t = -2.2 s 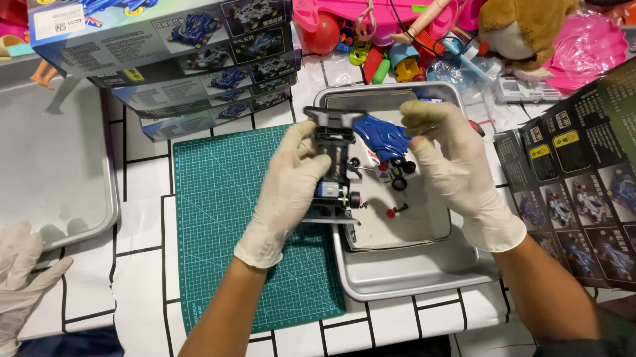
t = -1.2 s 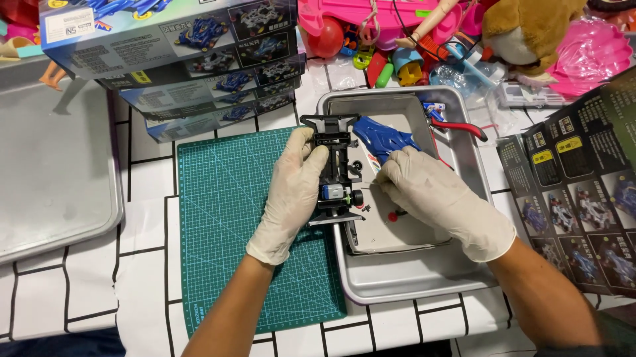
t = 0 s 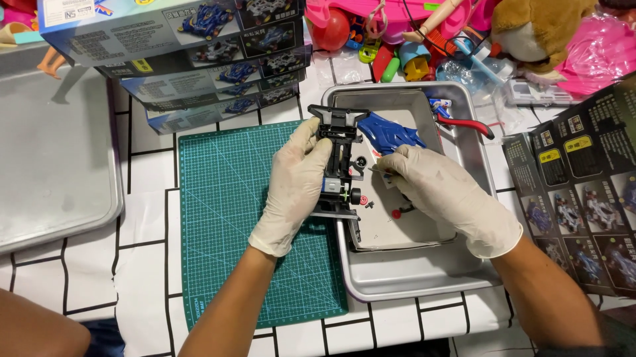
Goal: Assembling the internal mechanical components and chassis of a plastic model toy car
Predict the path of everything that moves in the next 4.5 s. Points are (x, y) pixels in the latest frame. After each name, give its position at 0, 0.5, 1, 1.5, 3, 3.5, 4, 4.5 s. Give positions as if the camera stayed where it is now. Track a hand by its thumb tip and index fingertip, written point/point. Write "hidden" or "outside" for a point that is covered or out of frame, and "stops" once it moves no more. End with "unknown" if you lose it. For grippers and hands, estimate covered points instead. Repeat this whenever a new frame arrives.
black toy car chassis with motor: (336, 163) (349, 179) (355, 179) (361, 185) (326, 156) (340, 158) (326, 142) (314, 141)
thin metal axle rod: (378, 166) (384, 152) (381, 154) (385, 161) (377, 178) hidden hidden hidden
left hand: (324, 142)/(318, 117) (339, 150)/(335, 127) (345, 155)/(341, 130) (358, 164)/(359, 150) (311, 140)/(311, 127) (324, 148)/(320, 118) (316, 136)/(304, 103) (294, 137)/(291, 113)
right hand: (394, 176)/(382, 166) (397, 150)/(389, 146) (397, 148)/(388, 150) (395, 154)/(396, 158) (399, 171)/(390, 173) (392, 183)/(382, 178) (399, 169)/(386, 158) (395, 171)/(383, 160)

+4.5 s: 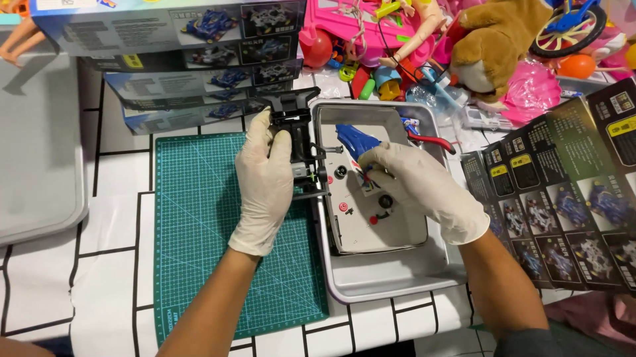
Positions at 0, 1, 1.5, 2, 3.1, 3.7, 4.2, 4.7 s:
black toy car chassis with motor: (299, 145) (310, 149) (313, 148) (318, 151) (346, 184) stops
left hand: (281, 140)/(279, 117) (297, 140)/(301, 121) (304, 139)/(304, 120) (309, 141)/(308, 123) (342, 172)/(347, 151) stops
right hand: (372, 176)/(362, 166) (391, 205)/(387, 186) (391, 189)/(382, 177) (388, 198)/(384, 190) (353, 151)/(347, 147) (361, 154)/(360, 147) (355, 155)/(356, 149) (355, 156)/(355, 153)

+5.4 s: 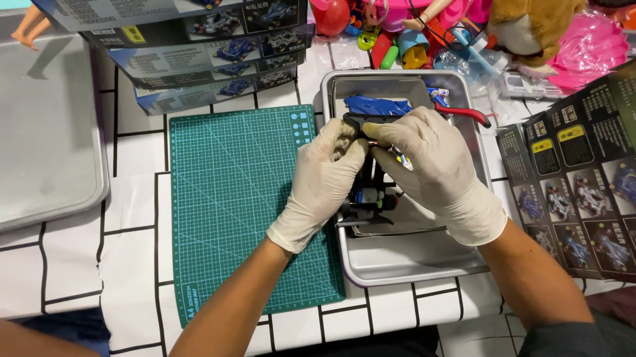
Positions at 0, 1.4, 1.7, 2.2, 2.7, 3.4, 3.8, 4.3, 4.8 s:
black toy car chassis with motor: (370, 172) (365, 168) (368, 162) (335, 140) (332, 134) (338, 139) (349, 147) (358, 156) (368, 164)
left hand: (363, 142)/(364, 136) (362, 150)/(366, 129) (360, 152)/(360, 114) (323, 132)/(313, 97) (320, 129)/(312, 95) (325, 136)/(319, 100) (338, 138)/(334, 104) (350, 145)/(348, 114) (361, 154)/(363, 124)
right hand: (378, 139)/(374, 133) (381, 141)/(381, 122) (388, 131)/(384, 115) (414, 160)/(416, 155) (371, 197)/(370, 185) (388, 144)/(371, 142) (385, 128)/(386, 119) (391, 123)/(389, 117) (389, 129)/(383, 122)

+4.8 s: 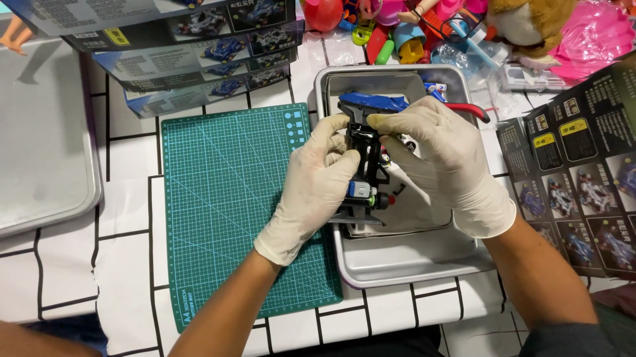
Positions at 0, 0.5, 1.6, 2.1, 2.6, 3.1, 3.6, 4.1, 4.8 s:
black toy car chassis with motor: (362, 164) (365, 167) (366, 167) (369, 168) (367, 169) (366, 165) (374, 173) (375, 174) (365, 177)
left hand: (355, 154)/(357, 123) (355, 157)/(359, 126) (357, 156)/(366, 128) (360, 159)/(363, 131) (360, 159)/(363, 132) (359, 153)/(356, 127) (366, 165)/(370, 139) (370, 165)/(371, 135) (357, 147)/(349, 147)
right hand: (383, 128)/(376, 120) (379, 132)/(371, 127) (379, 137)/(372, 120) (377, 137)/(374, 134) (383, 136)/(378, 131) (393, 130)/(387, 126) (378, 143)/(376, 135) (382, 143)/(379, 121) (391, 139)/(384, 131)

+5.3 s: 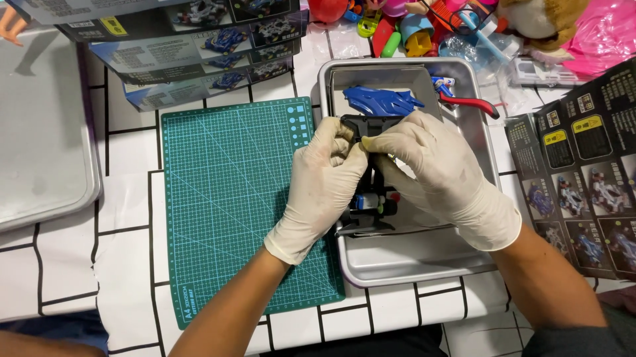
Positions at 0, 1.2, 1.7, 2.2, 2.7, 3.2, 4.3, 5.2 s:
left hand: (363, 148)/(354, 147) (357, 141)/(350, 144) (359, 144)/(352, 144) (360, 144)/(352, 146) (361, 144)/(356, 144) (360, 145)/(358, 142) (367, 145)/(365, 145) (368, 143)/(363, 138)
right hand: (383, 148)/(371, 141) (392, 143)/(383, 123) (396, 136)/(390, 118) (390, 137)/(382, 125) (384, 136)/(378, 131) (383, 137)/(373, 129) (385, 146)/(380, 101) (385, 146)/(379, 106)

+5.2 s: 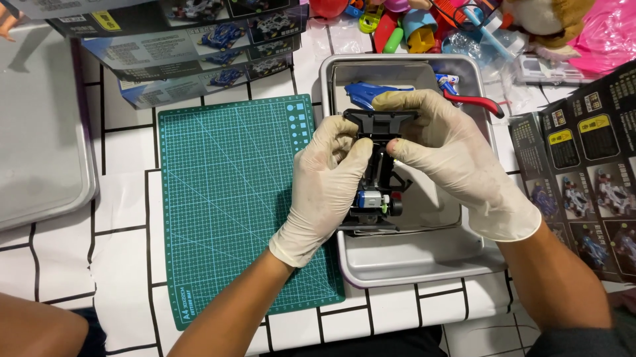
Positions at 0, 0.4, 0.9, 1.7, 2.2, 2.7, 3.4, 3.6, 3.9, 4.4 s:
left hand: (368, 143)/(363, 138) (369, 146)/(364, 143) (368, 145)/(365, 143) (366, 144)/(361, 150) (368, 146)/(363, 152) (368, 146)/(361, 150) (367, 145)/(363, 147) (367, 146)/(365, 144) (373, 152)/(379, 138) (368, 145)/(368, 128)

